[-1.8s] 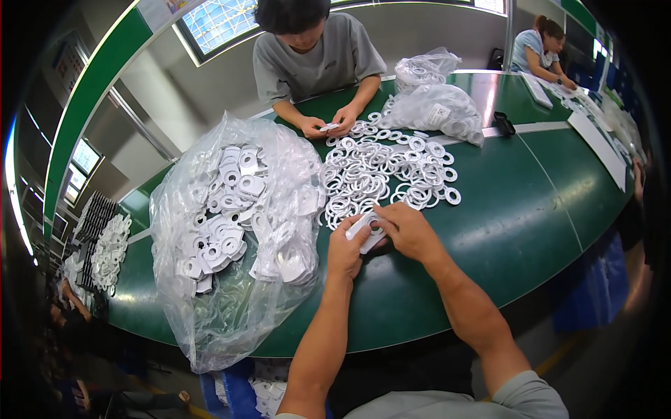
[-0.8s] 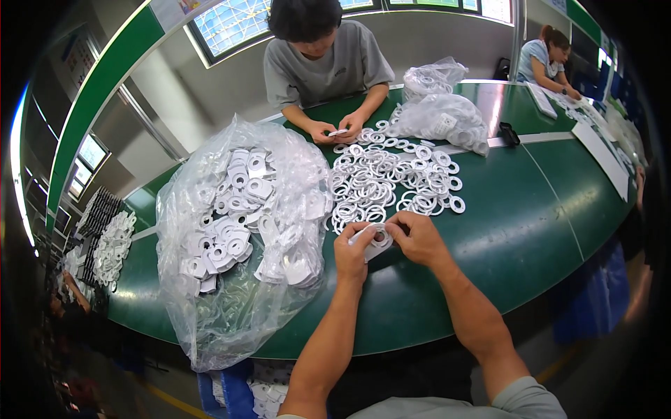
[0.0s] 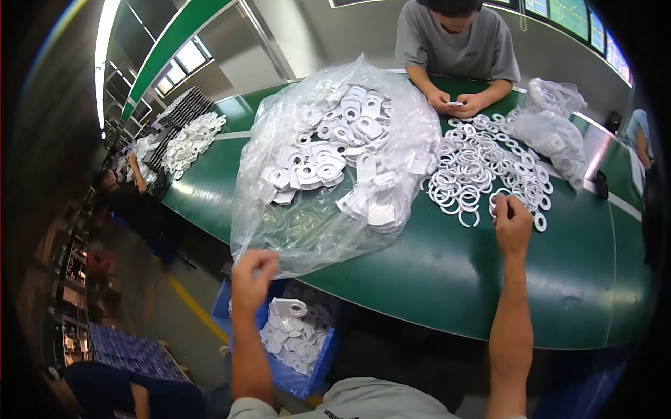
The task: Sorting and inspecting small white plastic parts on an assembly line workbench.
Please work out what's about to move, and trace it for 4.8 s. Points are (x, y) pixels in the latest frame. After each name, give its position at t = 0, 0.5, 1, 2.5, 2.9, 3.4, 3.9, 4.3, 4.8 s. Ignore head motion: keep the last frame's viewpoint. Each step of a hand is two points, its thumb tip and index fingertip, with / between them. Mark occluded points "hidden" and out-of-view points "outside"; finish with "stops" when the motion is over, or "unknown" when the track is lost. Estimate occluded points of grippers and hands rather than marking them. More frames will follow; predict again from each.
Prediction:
white plastic housing with round hole: hidden hidden (453, 194) (479, 256) stops
white plastic housing with round hole: hidden hidden hidden (485, 203) (474, 225) (473, 220) stops
left hand: (277, 263)/(277, 256) (286, 182)/(281, 187) (445, 207)/(445, 189) (462, 212)/(457, 189) (474, 220)/(474, 216) (472, 215)/(475, 209) (462, 203)/(467, 199) (464, 210)/(471, 199) (471, 221)/(476, 206)
right hand: (500, 197)/(494, 205) (511, 194)/(507, 201) (546, 219)/(551, 220) (498, 217)/(499, 216) (484, 221)/(484, 223) (484, 214)/(489, 209) (489, 216)/(493, 203) (482, 223)/(486, 208) (488, 219)/(493, 206)

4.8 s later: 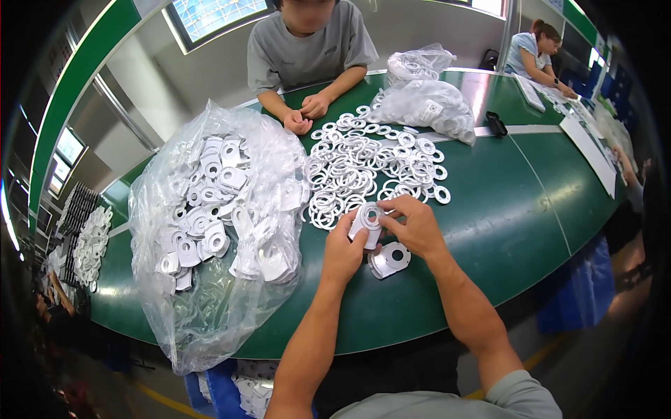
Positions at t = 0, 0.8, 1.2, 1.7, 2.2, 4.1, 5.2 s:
white plastic housing with round hole: (366, 224) (376, 213) (367, 217) (362, 223) (365, 225) (367, 222) (356, 182)
thin white C-shaped ring: hidden hidden hidden hidden hidden (386, 199) (384, 160)
left hand: (365, 230)/(365, 212) (376, 227)/(371, 205) (367, 219)/(365, 204) (360, 221)/(360, 213) (362, 223)/(363, 212) (366, 222)/(360, 210) (341, 182)/(351, 175)
right hand: (382, 220)/(382, 205) (390, 199)/(383, 203) (396, 193)/(395, 191) (376, 219)/(375, 217) (384, 218)/(381, 206) (387, 211)/(385, 195) (386, 158)/(382, 161)

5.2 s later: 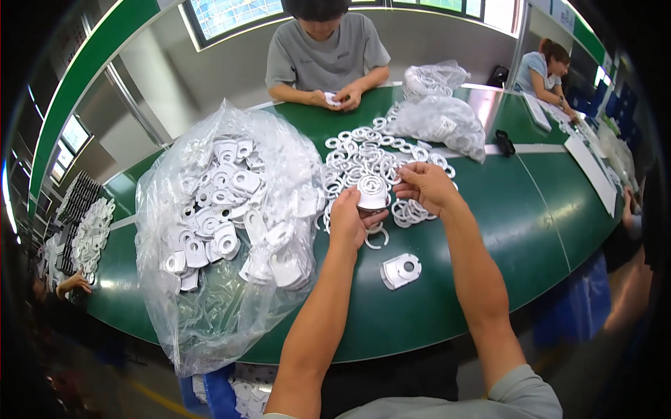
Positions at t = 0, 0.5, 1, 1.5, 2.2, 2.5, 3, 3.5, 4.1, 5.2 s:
white plastic housing with round hole: (371, 193) (382, 151) (339, 130) (320, 131) stops
thin white C-shaped ring: (401, 173) (384, 139) (365, 121) (327, 113) (321, 127) (320, 127) (320, 127) (319, 126) hidden hidden
left hand: (357, 192)/(367, 186) (368, 147)/(379, 146) (327, 131)/(334, 127) (311, 131)/(316, 129) (312, 133)/(318, 133) (312, 133)/(318, 133) (312, 133)/(316, 134) (311, 134)/(316, 134) (315, 130)/(317, 132) (303, 130)/(303, 132)
right hand: (402, 171)/(398, 173) (393, 140)/(393, 145) (376, 122)/(376, 127) (334, 108)/(335, 113) (327, 122)/(330, 125) (326, 122)/(330, 125) (326, 122)/(328, 125) (325, 122)/(329, 125) (324, 127)/(329, 128) (327, 126)/(326, 131)

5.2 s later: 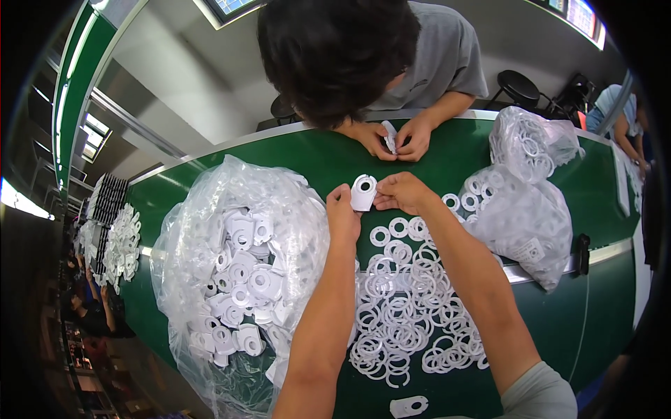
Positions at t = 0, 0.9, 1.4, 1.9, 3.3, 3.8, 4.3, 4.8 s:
left hand: (345, 186)/(345, 183) (369, 190)/(350, 178) (369, 192)/(345, 177) (366, 192)/(353, 180) (377, 194)/(361, 187) (377, 193)/(367, 182) (375, 191)/(370, 181) (372, 184)/(372, 177)
right hand: (378, 185)/(376, 189) (380, 186)/(378, 189) (380, 189)/(383, 186) (384, 191)/(385, 186) (385, 196)/(390, 197) (384, 187)/(380, 183) (387, 186)/(383, 175) (384, 184)/(381, 174)

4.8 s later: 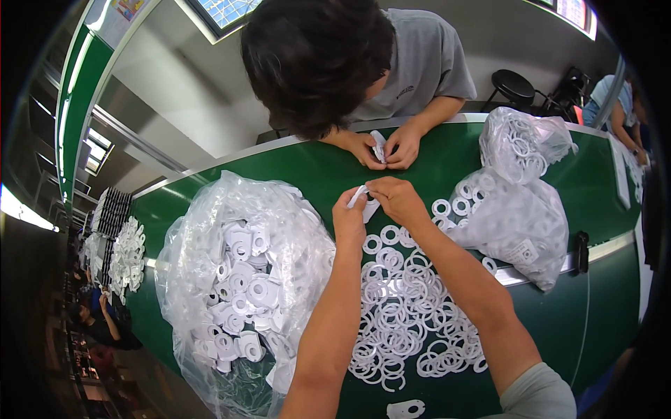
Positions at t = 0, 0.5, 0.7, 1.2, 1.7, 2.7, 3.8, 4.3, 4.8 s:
white plastic housing with round hole: (406, 410) (406, 410) (406, 410) (406, 410) (406, 410) (406, 410) (407, 392) (408, 377) (408, 377)
white plastic housing with round hole: (363, 202) (370, 205) (370, 206) (370, 206) (366, 199) outside hidden hidden hidden
flat white plastic ring: (480, 363) (480, 363) (480, 363) (480, 363) (480, 363) (480, 363) (480, 363) (494, 342) (414, 385)
left hand: (362, 193)/(362, 186) (363, 193)/(364, 191) (366, 193)/(366, 192) (360, 192)/(366, 189) (354, 203)/(360, 191) outside (402, 396)/(403, 383) (408, 383)/(410, 361) (410, 389)/(411, 359)
right hand: (372, 193)/(369, 183) (374, 188)/(377, 188) (373, 189)/(377, 192) (379, 180)/(377, 189) (389, 181)/(383, 194) (508, 315)/(502, 299) (492, 367)/(490, 360) (492, 349)/(496, 340) (428, 393)/(413, 392)

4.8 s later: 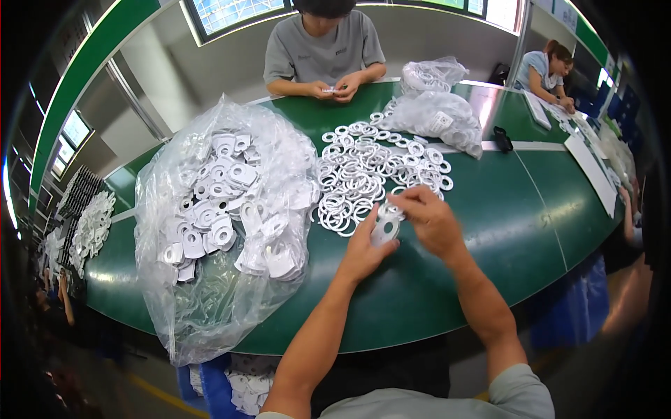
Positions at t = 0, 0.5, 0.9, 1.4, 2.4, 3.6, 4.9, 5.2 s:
white plastic housing with round hole: (386, 225) (368, 227) (360, 223) (359, 222) (370, 226) (386, 236) (374, 231) (370, 234)
flat white plastic ring: (392, 208) (366, 214) (358, 212) (357, 211) (369, 215) (388, 227) hidden hidden
thin white C-shaped ring: hidden hidden hidden (401, 192) (415, 202) (390, 226) (379, 224) hidden
left hand: (392, 237)/(382, 210) (368, 220)/(367, 213) (351, 212)/(360, 210) (351, 212)/(360, 211) (363, 216)/(370, 215) (379, 223)/(389, 227) (369, 222)/(373, 214) (370, 223)/(373, 223)
right hand: (410, 215)/(393, 201) (417, 215)/(400, 205) (409, 213)/(409, 205) (404, 194)/(407, 191) (416, 202)/(413, 197) (401, 221)/(406, 224) (391, 228)/(389, 230) (386, 229)/(378, 212)

